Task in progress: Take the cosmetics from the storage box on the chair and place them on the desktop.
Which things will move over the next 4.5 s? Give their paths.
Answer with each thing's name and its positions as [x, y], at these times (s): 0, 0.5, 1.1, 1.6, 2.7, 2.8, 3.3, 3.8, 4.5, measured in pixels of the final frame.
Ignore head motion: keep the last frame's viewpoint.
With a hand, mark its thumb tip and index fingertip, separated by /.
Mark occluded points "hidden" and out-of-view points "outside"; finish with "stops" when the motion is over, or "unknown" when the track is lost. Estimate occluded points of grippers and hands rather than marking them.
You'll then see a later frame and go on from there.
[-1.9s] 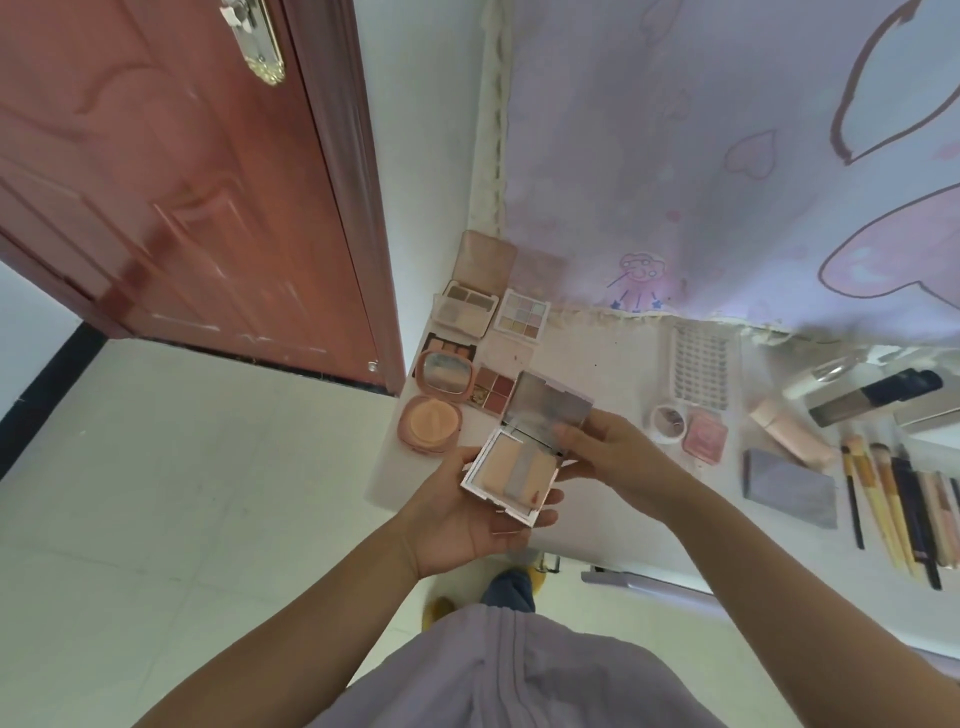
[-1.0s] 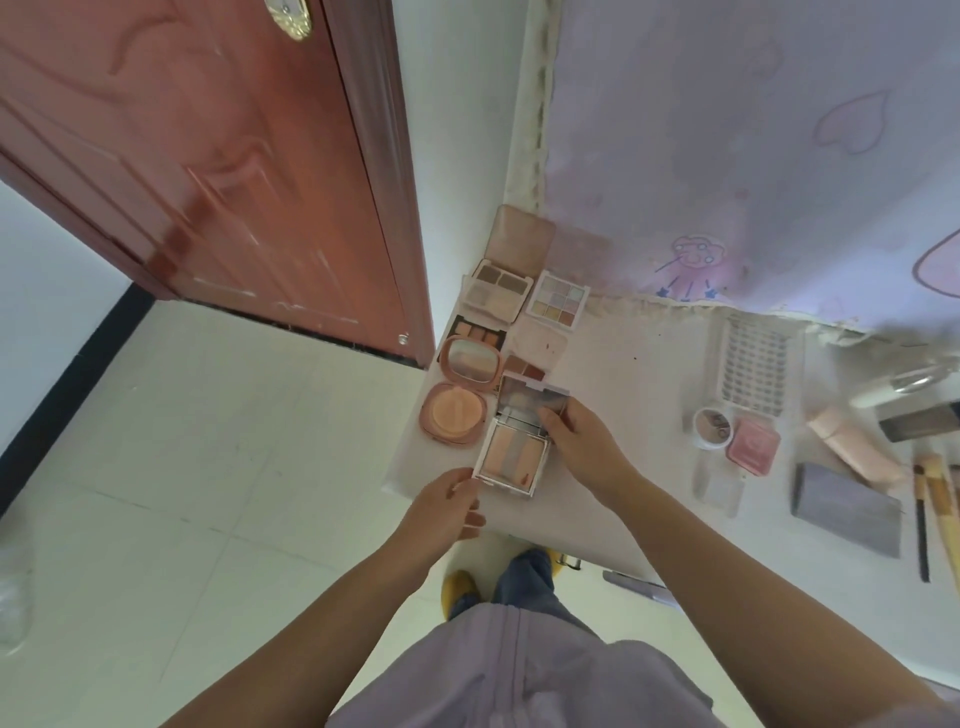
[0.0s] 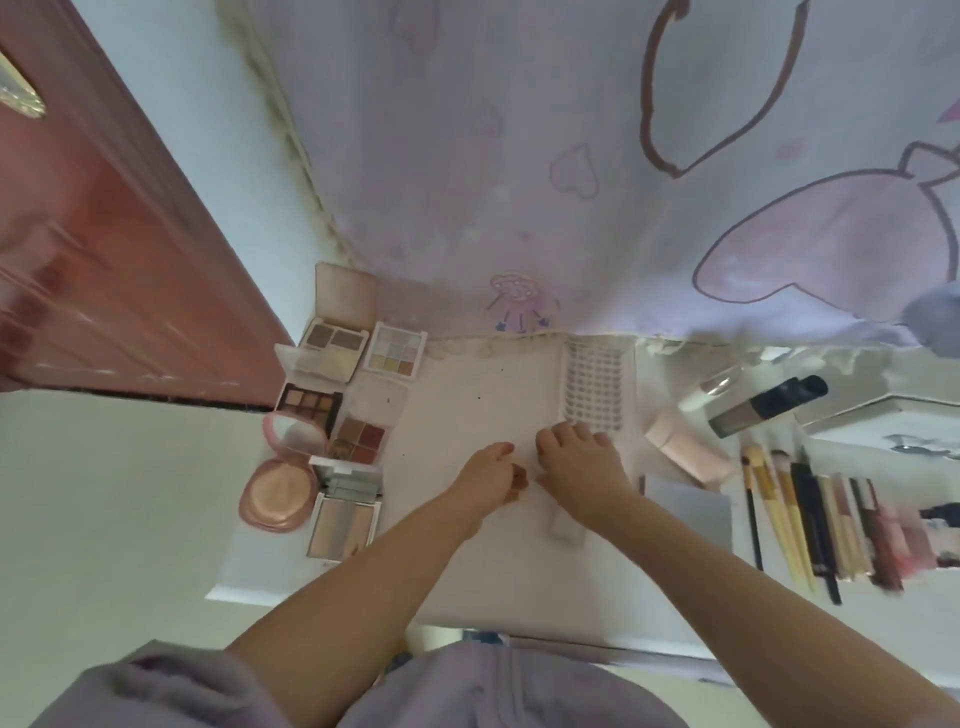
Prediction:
round concealer pot: [515, 449] [485, 432] [461, 393] [447, 369] stops
round clear lid with black print: [519, 442] [496, 421] [544, 354] [462, 321] [454, 339] stops
small clear square compact: [566, 524] [566, 524] [566, 524] [566, 524] [561, 521] [554, 521] [477, 482] [424, 443] [423, 441]
left hand: [512, 471]/[516, 448] [467, 406]/[510, 436] [481, 359]/[486, 366] [461, 376]/[426, 365] [553, 530]/[556, 487] [550, 533]/[553, 491] [461, 464]/[499, 479] [432, 463]/[435, 454] [535, 472]/[543, 458]
right hand: [536, 468]/[541, 440] [479, 431]/[477, 419] [540, 353]/[535, 351] [453, 338]/[457, 316] [569, 547]/[567, 517] [559, 537]/[562, 514] [493, 490]/[488, 470] [449, 402]/[445, 402] [597, 451]/[593, 446]

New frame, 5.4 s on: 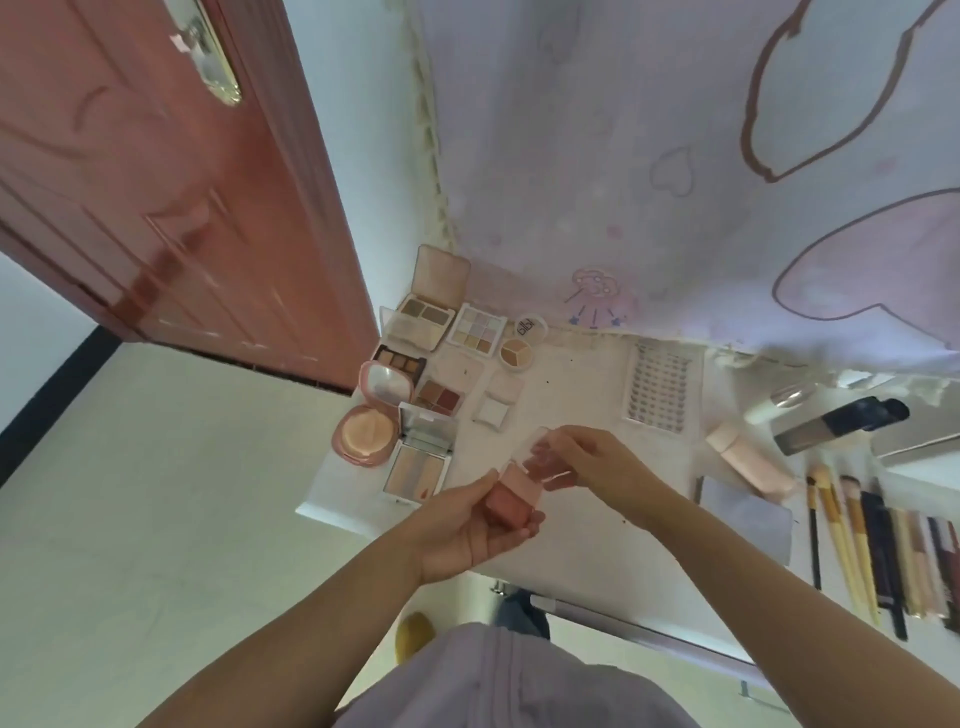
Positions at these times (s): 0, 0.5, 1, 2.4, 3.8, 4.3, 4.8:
pink blush compact: [513, 497] [468, 498] [468, 480] stops
false eyelash tray: [660, 387] [660, 387] [660, 387] [634, 399] [585, 367] stops
clear eyelash tray lid: [660, 387] [660, 387] [660, 387] [623, 397] [525, 323] [505, 335] [501, 338]
left hand: [499, 471]/[533, 493] [445, 499]/[465, 510] [497, 522]/[513, 535] [669, 392]/[628, 383] [511, 336]/[513, 325] [502, 336]/[487, 315] [659, 407]/[666, 397]
right hand: [542, 438]/[530, 452] [495, 440]/[488, 444] [529, 428]/[531, 412] [652, 371]/[611, 386] [633, 371]/[609, 355] [619, 370]/[631, 355] [737, 421]/[719, 414]

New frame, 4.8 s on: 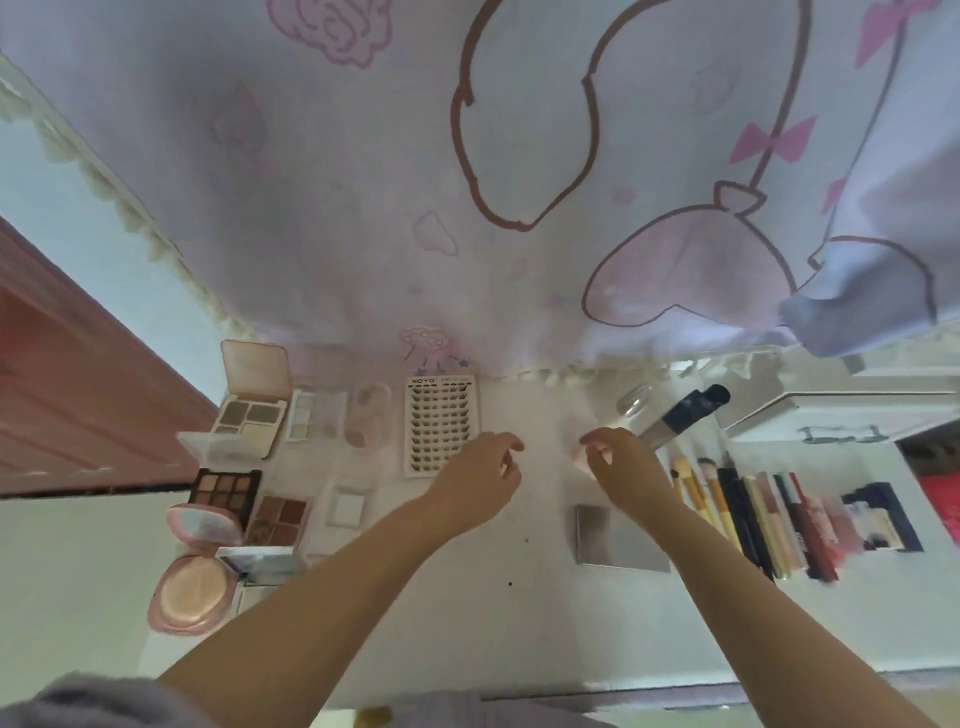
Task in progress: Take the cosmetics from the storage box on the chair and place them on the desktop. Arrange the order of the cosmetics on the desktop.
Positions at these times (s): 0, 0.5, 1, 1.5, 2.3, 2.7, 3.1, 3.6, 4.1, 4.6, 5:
rectangular silver powder compact: [617, 537] [591, 534] [497, 590] [448, 648] [427, 532] [412, 530] stops
pale pink cosmetic tube: [628, 477] [628, 477] [628, 477] [628, 477] [628, 477] [628, 477] [598, 483] [556, 491] [470, 600] [410, 651] [402, 619]
pale pink tube cap: [585, 459] [585, 459] [585, 459] [585, 459] [585, 459] [585, 459] [574, 475] [556, 502] [528, 544] [512, 562] [441, 592]
left hand: [514, 459]/[523, 443] [594, 553]/[598, 494] [491, 497]/[530, 522] [435, 603]/[447, 565] [417, 557]/[424, 546] [420, 552]/[424, 547] [563, 515]/[569, 511] [565, 502]/[540, 476] [495, 588]/[501, 594] [405, 665]/[409, 642] [386, 648]/[398, 622]
right hand: [594, 445]/[580, 439] [608, 569]/[603, 513] [529, 604]/[468, 540] [421, 649]/[432, 590] [428, 471]/[416, 469] [408, 474]/[398, 460] [586, 475]/[582, 440] [562, 454]/[560, 474] [521, 538]/[497, 552] [513, 560]/[499, 551] [446, 578]/[451, 575]

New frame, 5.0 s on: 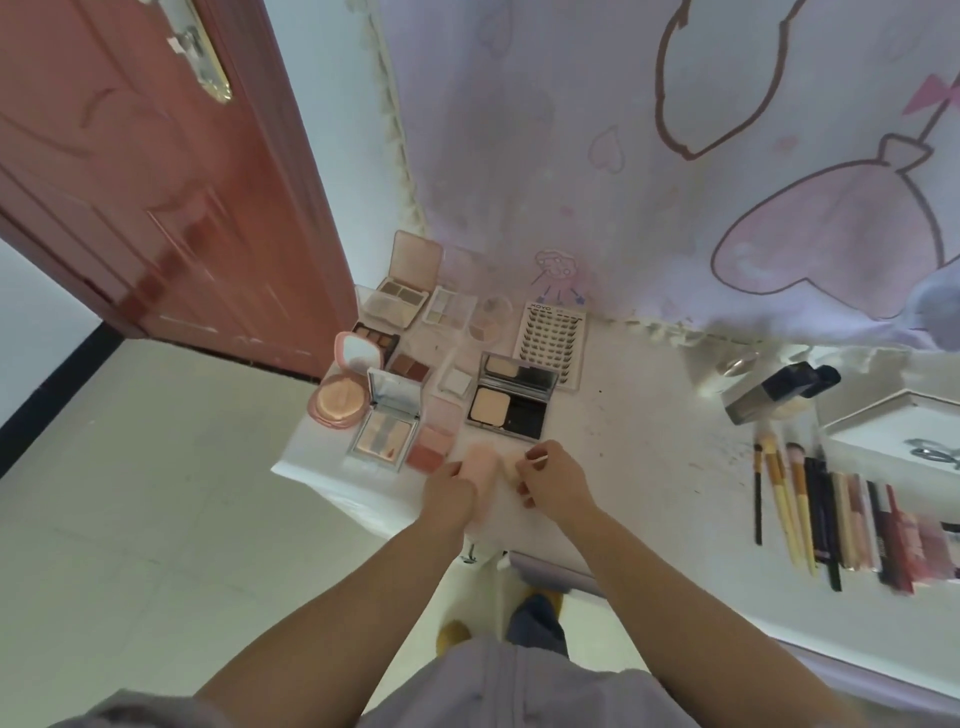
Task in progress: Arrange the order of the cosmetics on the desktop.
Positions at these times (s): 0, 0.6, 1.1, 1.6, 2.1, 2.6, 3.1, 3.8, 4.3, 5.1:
white oval bottle: [711, 383] [712, 372] [712, 364] [696, 385] [640, 451] [634, 456] [600, 375] [612, 320] [605, 324] [605, 324]
shiny metallic bottle cap: [735, 365] [725, 362] [716, 360] [715, 383] [681, 410] [685, 423] [697, 392] [631, 338] stops
square glass foundation bottle: [749, 404] [749, 404] [749, 404] [749, 404] [749, 404] [749, 404] [749, 404] [749, 404] [749, 404] [699, 389]
black square cap: [789, 381] [789, 381] [789, 381] [789, 381] [789, 381] [789, 381] [789, 381] [789, 381] [776, 378] [749, 372]
left hand: [468, 481]/[478, 472] [627, 421]/[630, 388] [715, 376]/[704, 368] [700, 395]/[679, 363] [659, 452]/[648, 440] [654, 459]/[639, 450] [620, 382]/[602, 376] [619, 330]/[599, 317] [699, 376]/[690, 354] [738, 395]/[716, 391]
right hand: [523, 455]/[527, 456] [711, 361]/[695, 357] [726, 348]/[716, 357] [706, 346]/[708, 384] [689, 415]/[657, 396] [679, 437]/[656, 416] [695, 382]/[691, 379] [629, 333]/[628, 340] [760, 333]/[746, 325] [723, 391]/[727, 391]

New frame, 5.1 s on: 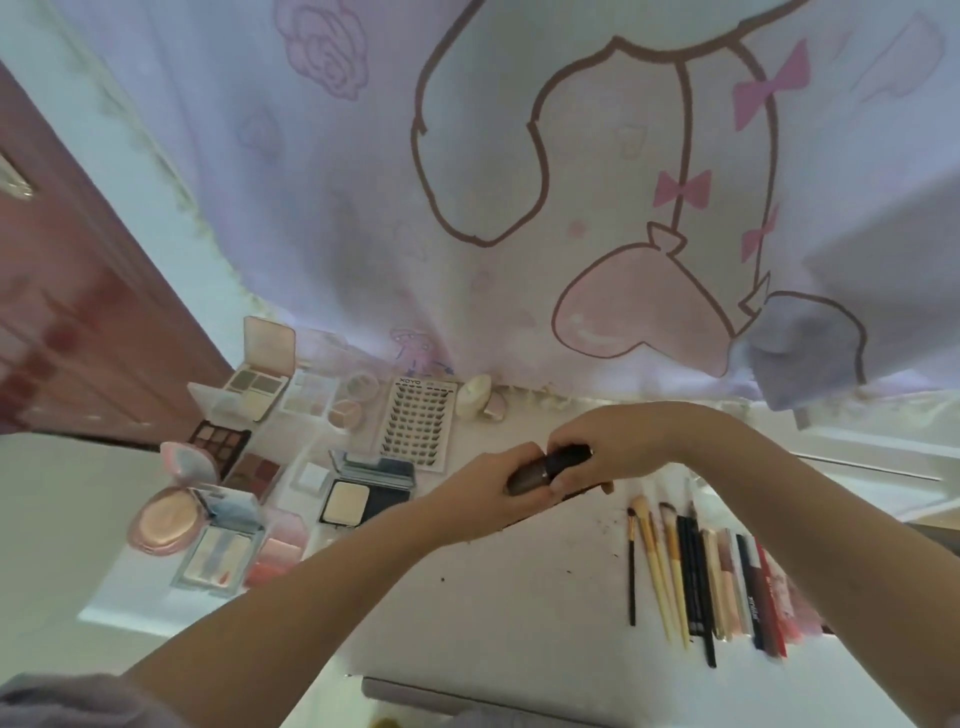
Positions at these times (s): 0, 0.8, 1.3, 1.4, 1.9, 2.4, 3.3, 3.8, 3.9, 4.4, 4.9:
square glass foundation bottle: [530, 477] [479, 454] [460, 423] stops
black square cap: [569, 459] [553, 440] [499, 428] stops
beige foundation bottle: hidden [644, 453] [644, 453] [644, 453] [645, 455] [602, 455] [512, 442] [529, 434] [534, 430] [532, 436] [517, 440]
round black cap with applicator wand: [671, 440] [671, 440] [671, 440] [671, 440] [661, 444] [626, 433] [563, 420] [579, 418] [586, 407] [644, 374] [644, 379]
left hand: [563, 484]/[547, 478] [492, 462]/[487, 453] [475, 425]/[465, 415] [479, 425]/[465, 416] [602, 477]/[597, 436] [629, 475]/[617, 458] [551, 476]/[538, 442] [567, 466]/[553, 429] [571, 457]/[562, 426] [566, 466]/[558, 433] [550, 470]/[545, 444]
right hand: [543, 485]/[556, 479] [541, 448]/[547, 443] [500, 438]/[504, 419] [495, 440]/[501, 419] [658, 416]/[675, 422] [621, 412]/[639, 431] [571, 403]/[557, 407] [562, 389]/[575, 423] [577, 393]/[580, 410] [625, 357]/[624, 379] [631, 368]/[629, 384]

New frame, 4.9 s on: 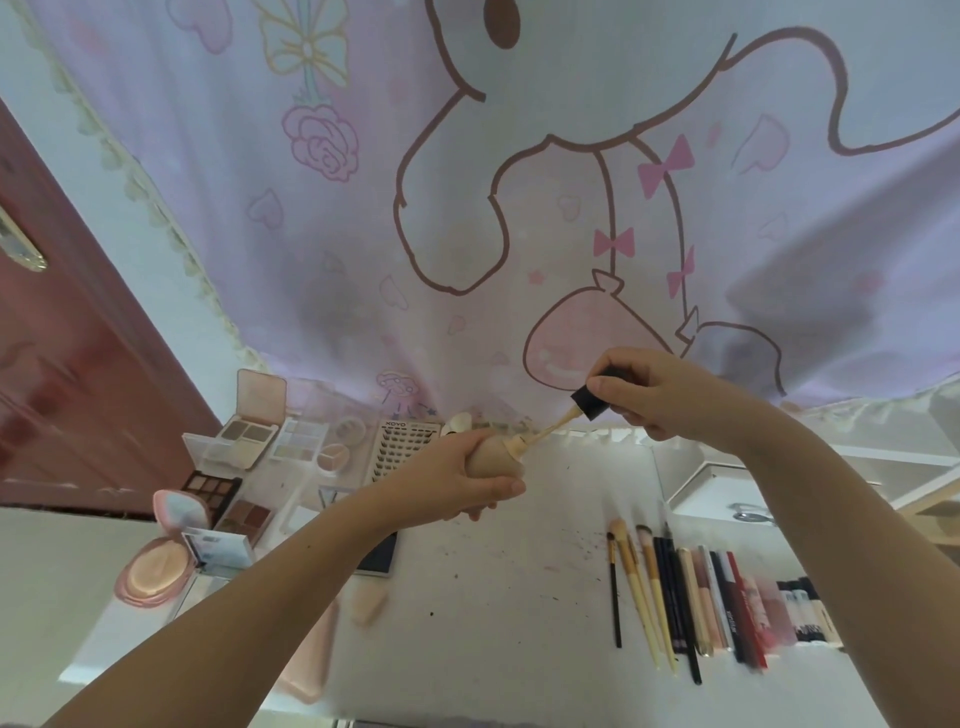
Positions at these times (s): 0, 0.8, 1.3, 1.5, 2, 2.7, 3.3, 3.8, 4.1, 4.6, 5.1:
beige foundation bottle: [495, 458] [524, 470] [513, 447] stops
round black cap with applicator wand: [597, 395] [563, 470] [538, 455] stops
thin black makeup brush: [614, 590] [614, 590] [614, 590] [614, 590] [608, 590] [433, 556] [416, 576] stops
wooden makeup brush with tan bristles: [634, 588] [634, 588] [634, 588] [634, 588] [637, 579] [467, 550] [451, 565] stops
wooden makeup brush with dark bristles: [657, 594] [657, 594] [657, 594] [657, 594] [657, 594] hidden hidden [649, 553] [628, 552] [668, 594] [566, 549]
left hand: [525, 483]/[520, 460] [538, 477]/[525, 462] [519, 461]/[501, 443] [522, 467]/[493, 439] [605, 561]/[590, 553] [418, 578]/[418, 573] [538, 538]/[519, 537] [633, 547]/[615, 550] [614, 558]/[605, 555] [612, 561]/[585, 556] [505, 563]/[507, 561]
right hand: [587, 387]/[586, 401] [560, 478]/[558, 460] [533, 461]/[530, 446] [542, 461]/[540, 440] [628, 545]/[619, 555] [460, 568]/[476, 582] [596, 536]/[600, 547] [637, 531]/[650, 545] [610, 531]/[636, 570] [655, 551]/[674, 575] [555, 519]/[569, 555]

